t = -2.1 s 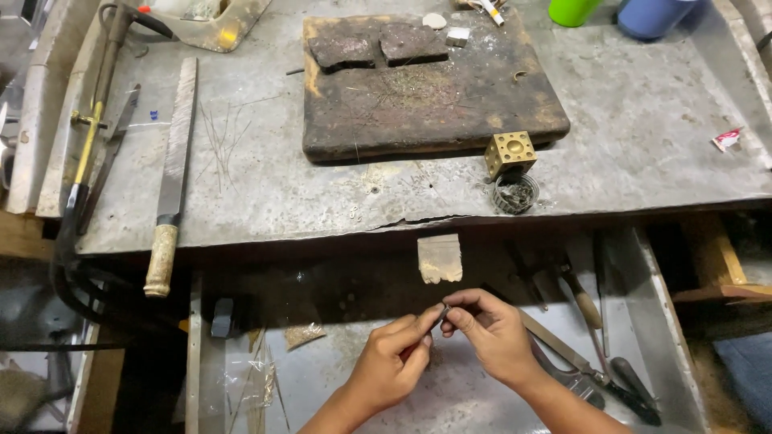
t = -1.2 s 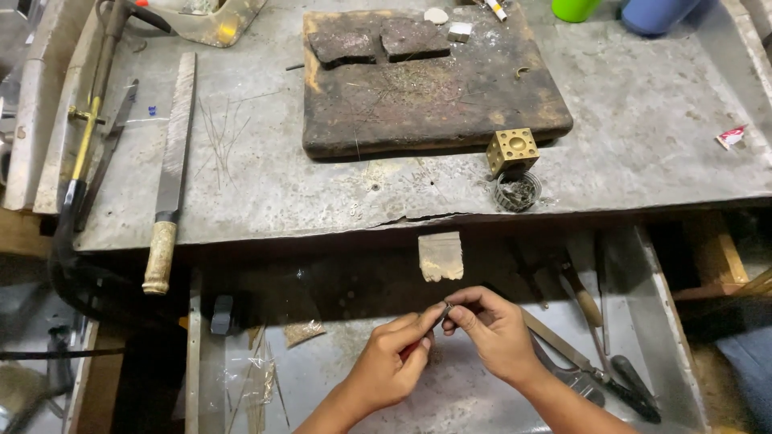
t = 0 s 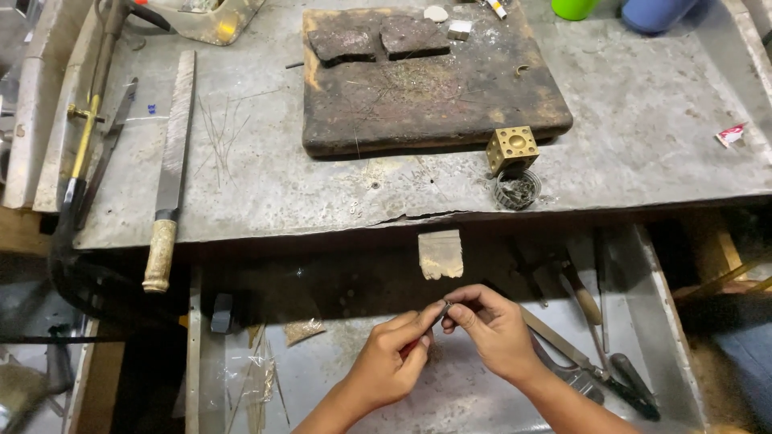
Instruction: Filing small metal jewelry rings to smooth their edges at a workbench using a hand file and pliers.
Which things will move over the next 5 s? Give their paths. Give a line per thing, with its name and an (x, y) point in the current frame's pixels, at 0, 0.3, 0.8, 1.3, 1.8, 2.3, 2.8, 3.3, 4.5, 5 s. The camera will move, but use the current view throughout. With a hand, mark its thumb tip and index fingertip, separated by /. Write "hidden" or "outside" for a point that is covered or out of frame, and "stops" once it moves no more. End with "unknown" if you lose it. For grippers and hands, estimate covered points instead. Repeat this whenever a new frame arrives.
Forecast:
red-handled pliers: (422, 335) (423, 335) (421, 335) (419, 337) (420, 337) (417, 333) (414, 335) hidden (406, 293) (404, 287)
small metal ring: (448, 304) (448, 304) (446, 304) (446, 304) (445, 303) (447, 303) (445, 300) (446, 294) (444, 277) hidden
flat hand file with black handle: (575, 356) (575, 356) (575, 356) (575, 356) (575, 356) (575, 356) (542, 323) (564, 334) (517, 342) (508, 315)
left hand: (423, 339)/(445, 305) (425, 338)/(445, 304) (425, 339)/(445, 304) (425, 337)/(443, 303) (426, 337)/(444, 302) (428, 333)/(441, 303) (429, 331)/(438, 301) (425, 318)/(441, 292) (424, 284)/(443, 278) (418, 281)/(444, 279)
right hand: (451, 308)/(447, 302) (450, 308)/(446, 301) (449, 308)/(446, 301) (449, 308)/(446, 300) (450, 307)/(446, 301) (478, 282)/(476, 272) (551, 334)/(545, 324) (570, 358)/(569, 347) (521, 389)/(519, 338) (512, 365)/(509, 317)

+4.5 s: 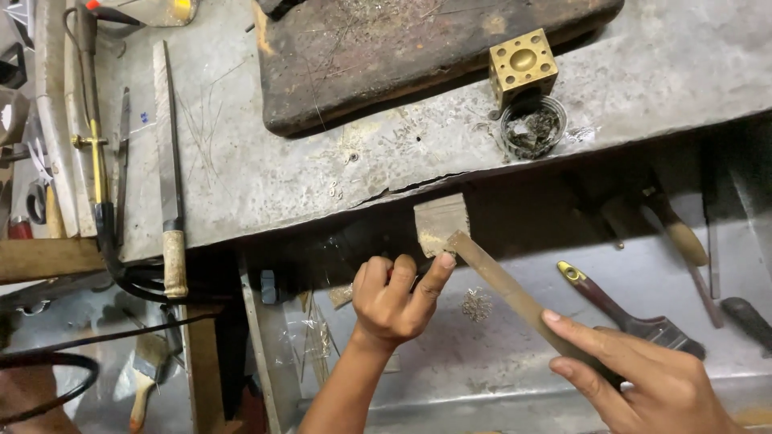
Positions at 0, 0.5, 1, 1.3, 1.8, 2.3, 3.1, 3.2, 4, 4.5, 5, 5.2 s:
red-handled pliers: (410, 276) (407, 270) (406, 273) (405, 271) (407, 272) (408, 264) (459, 315) (460, 315) (458, 321) (442, 297) (427, 276) (425, 276)
small metal ring: (454, 253) hidden hidden hidden hidden (457, 254) (490, 281) (492, 282) (494, 290) (462, 260) hidden hidden
flat hand file with black handle: (545, 325) (524, 302) (513, 289) (546, 309) (530, 299) (534, 286) (540, 265) (537, 259) (539, 268) (504, 288) (538, 315) (493, 274)
left hand: (436, 259)/(447, 259) (429, 257)/(446, 262) (414, 257)/(446, 262) (417, 256)/(446, 263) (415, 254)/(446, 263) (429, 253)/(445, 261) (476, 318)/(477, 281) (475, 321)/(477, 282) (476, 326)/(478, 289) (455, 292)/(449, 265) (438, 277)/(457, 256) (428, 279)/(458, 256)
right hand: (559, 371)/(555, 315) (542, 349)/(535, 297) (537, 338)/(524, 283) (566, 351)/(551, 299) (555, 344)/(538, 290) unknown

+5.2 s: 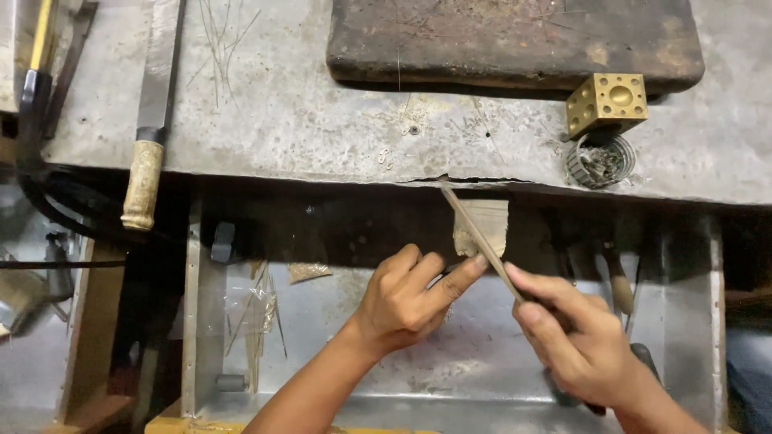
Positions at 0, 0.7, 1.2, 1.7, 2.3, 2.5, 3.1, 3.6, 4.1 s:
red-handled pliers: (437, 271) (435, 267) (436, 262) (435, 260) (435, 255) (435, 256) (429, 256) stops
flat hand file with black handle: (509, 285) (503, 277) (543, 329) (543, 310) (551, 336) (552, 341) (548, 334) (519, 289) (511, 295)
left hand: (437, 276)/(481, 259) (449, 269)/(485, 258) (450, 263)/(482, 260) (452, 262)/(481, 263) (452, 264)/(483, 263) (457, 263)/(483, 263) (448, 256)/(482, 263) (445, 256)/(482, 262) (442, 254)/(480, 264)
right hand: (528, 314)/(511, 272) (521, 306)/(504, 267) (561, 356)/(543, 314) (564, 338)/(544, 294) (571, 362)/(549, 318) (567, 361)/(547, 317) (569, 357)/(544, 315) (540, 317)/(517, 276) (533, 328)/(515, 286)

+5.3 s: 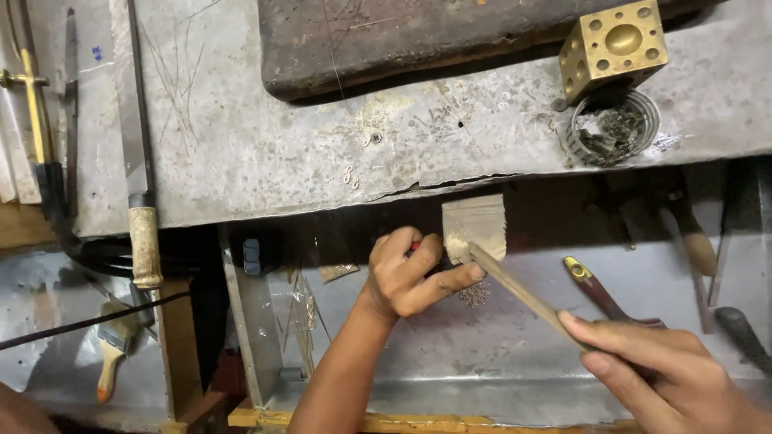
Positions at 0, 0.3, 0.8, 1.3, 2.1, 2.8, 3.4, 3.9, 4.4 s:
red-handled pliers: (431, 253) (430, 253) (429, 253) (430, 251) (431, 252) (430, 257) (426, 259) (428, 259) (479, 307)
small metal ring: hidden hidden hidden hidden hidden (487, 260) hidden hidden (521, 291)
flat hand file with black handle: (567, 330) (485, 273) (521, 288) (575, 337) (533, 301) (572, 342) (497, 292) (500, 277) (616, 277)
left hand: (462, 262)/(477, 271) (460, 265)/(472, 265) (462, 260)/(476, 266) (461, 258)/(475, 271) (460, 256)/(475, 267) (446, 245)/(477, 268) (455, 262)/(482, 257) (465, 263)/(475, 264) (502, 312)/(507, 295)
right hand: (588, 357)/(569, 308) (527, 313)/(504, 264) (549, 329)/(529, 277) (592, 359)/(576, 314) (557, 343)/(539, 292) (595, 374)/(575, 321) (534, 337)/(509, 287) (530, 322)/(505, 275) (538, 300)/(533, 285)

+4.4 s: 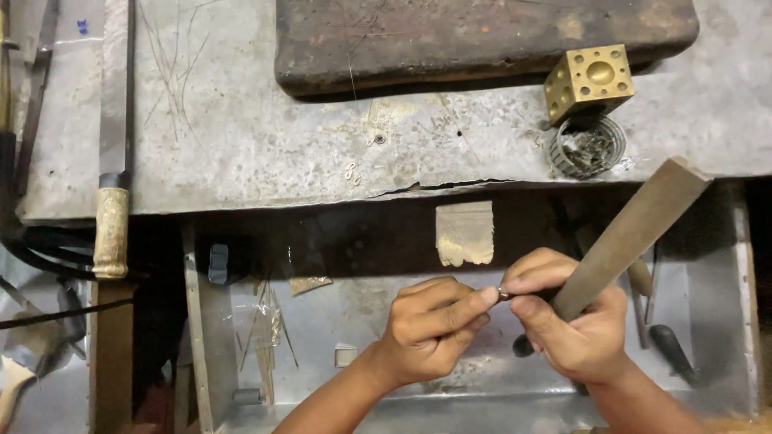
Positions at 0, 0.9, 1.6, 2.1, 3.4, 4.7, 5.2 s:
red-handled pliers: (464, 309) (421, 275) (419, 263) (420, 263) (437, 282) (415, 266) (416, 266)
small metal ring: (503, 293) (473, 265) (474, 265) (475, 266) (491, 278) (474, 263) hidden
flat hand file with black handle: (587, 280) (540, 310) (493, 278) (527, 325) (583, 271) (545, 350) (502, 278)
left hand: (484, 314)/(493, 294) (447, 276)/(468, 272) (437, 252)/(468, 270) (437, 252)/(467, 270) (455, 295)/(480, 280) (431, 258)/(465, 271) (439, 265)/(472, 262)
right hand: (519, 302)/(513, 288) (557, 337)/(535, 273) (524, 315)/(506, 272) (547, 355)/(531, 313) (521, 289)/(519, 269) (566, 379)/(547, 337) (529, 312)/(513, 266)

